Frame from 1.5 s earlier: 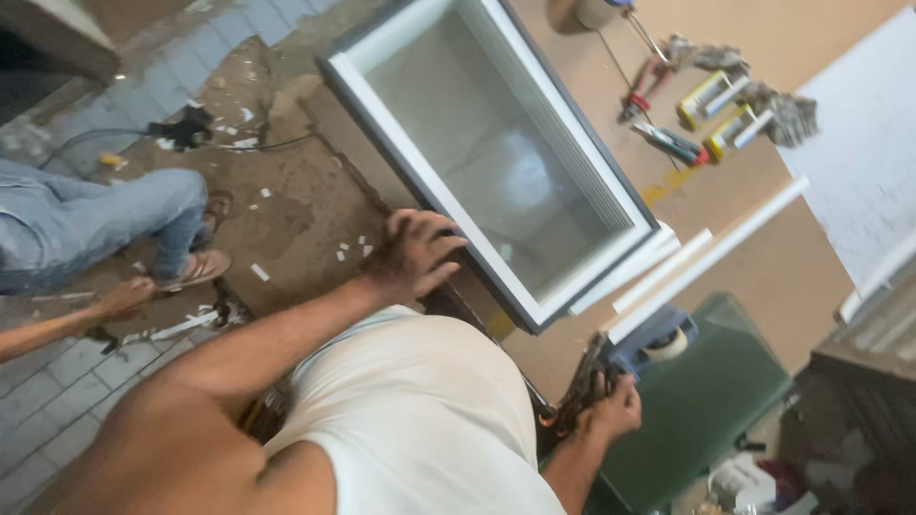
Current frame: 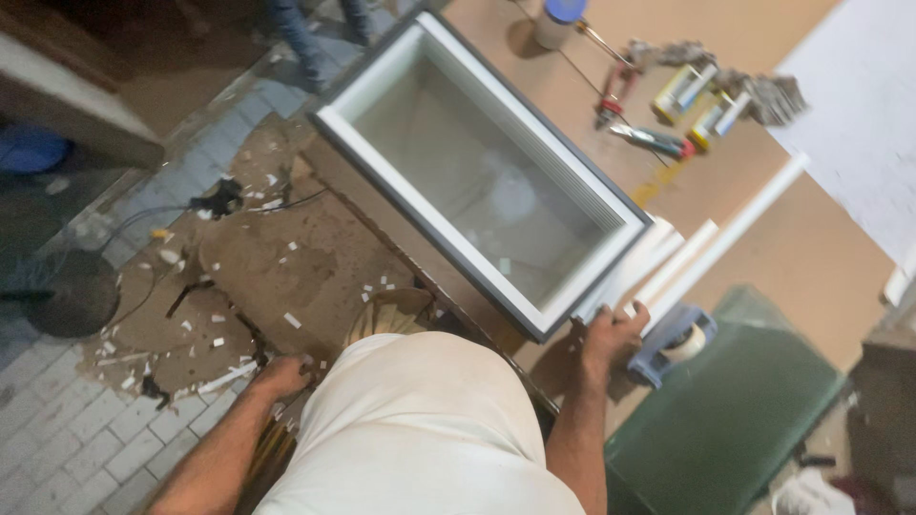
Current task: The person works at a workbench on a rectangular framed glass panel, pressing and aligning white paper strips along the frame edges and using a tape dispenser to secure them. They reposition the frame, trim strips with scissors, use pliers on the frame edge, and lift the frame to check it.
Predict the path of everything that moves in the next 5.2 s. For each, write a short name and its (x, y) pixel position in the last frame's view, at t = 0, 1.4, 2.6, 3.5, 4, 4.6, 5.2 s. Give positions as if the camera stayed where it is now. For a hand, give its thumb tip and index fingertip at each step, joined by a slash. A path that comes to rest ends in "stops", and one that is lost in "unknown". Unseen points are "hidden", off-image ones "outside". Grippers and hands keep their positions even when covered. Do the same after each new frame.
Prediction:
white paper strip: (627, 279) (397, 80) (360, 36) (363, 36) (365, 38) (371, 51) (374, 57)
left hand: (324, 371)/(326, 355) (366, 98)/(358, 113) (318, 80)/(332, 64) (317, 92)/(344, 66) (322, 107)/(347, 80) stops
right hand: (605, 306)/(641, 302) (383, 79)/(430, 75) (373, 82)/(404, 83) (315, 113)/(325, 92) (316, 93)/(325, 84) (320, 104)/(342, 91) (326, 124)/(363, 121)

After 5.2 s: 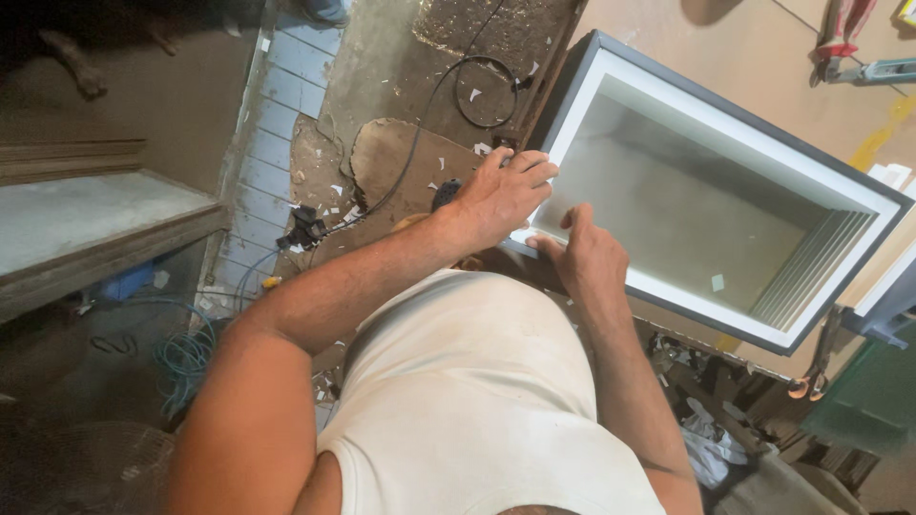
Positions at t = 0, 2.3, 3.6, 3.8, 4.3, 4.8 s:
white paper strip: (563, 140) (572, 147) (595, 62) (598, 53) (595, 56) (594, 60)
left hand: (527, 221)/(545, 191) (520, 212)/(513, 200) (640, 135)/(615, 54) (638, 134)/(612, 56) (640, 133)/(615, 47) (629, 125)/(623, 43)
right hand: (529, 241)/(571, 222) (915, 341)/outside outside outside (596, 4)/outside (650, 78)/(632, 1)

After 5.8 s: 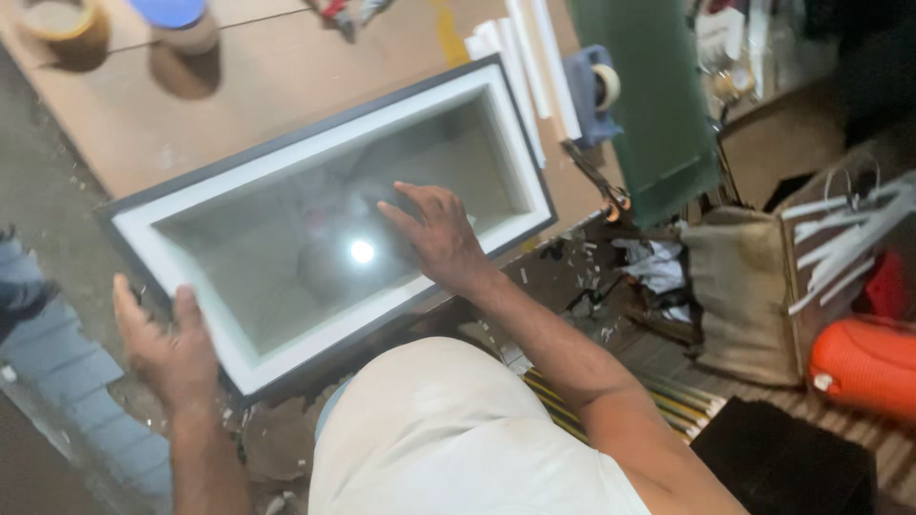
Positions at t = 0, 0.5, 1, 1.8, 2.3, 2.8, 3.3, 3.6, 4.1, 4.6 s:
dark gray rectangular frame: hidden outside outside (842, 402) (554, 215) (345, 220) (325, 214) (315, 213) (285, 208) (285, 208)
right hand: (420, 233)/(382, 202) (643, 316)/(659, 302) (787, 514)/outside (788, 481)/(795, 475) (709, 301)/(733, 278) (550, 226)/(550, 200) (542, 214)/(544, 202) (542, 217)/(550, 212) (618, 206)/(631, 189) (676, 191)/(667, 199)

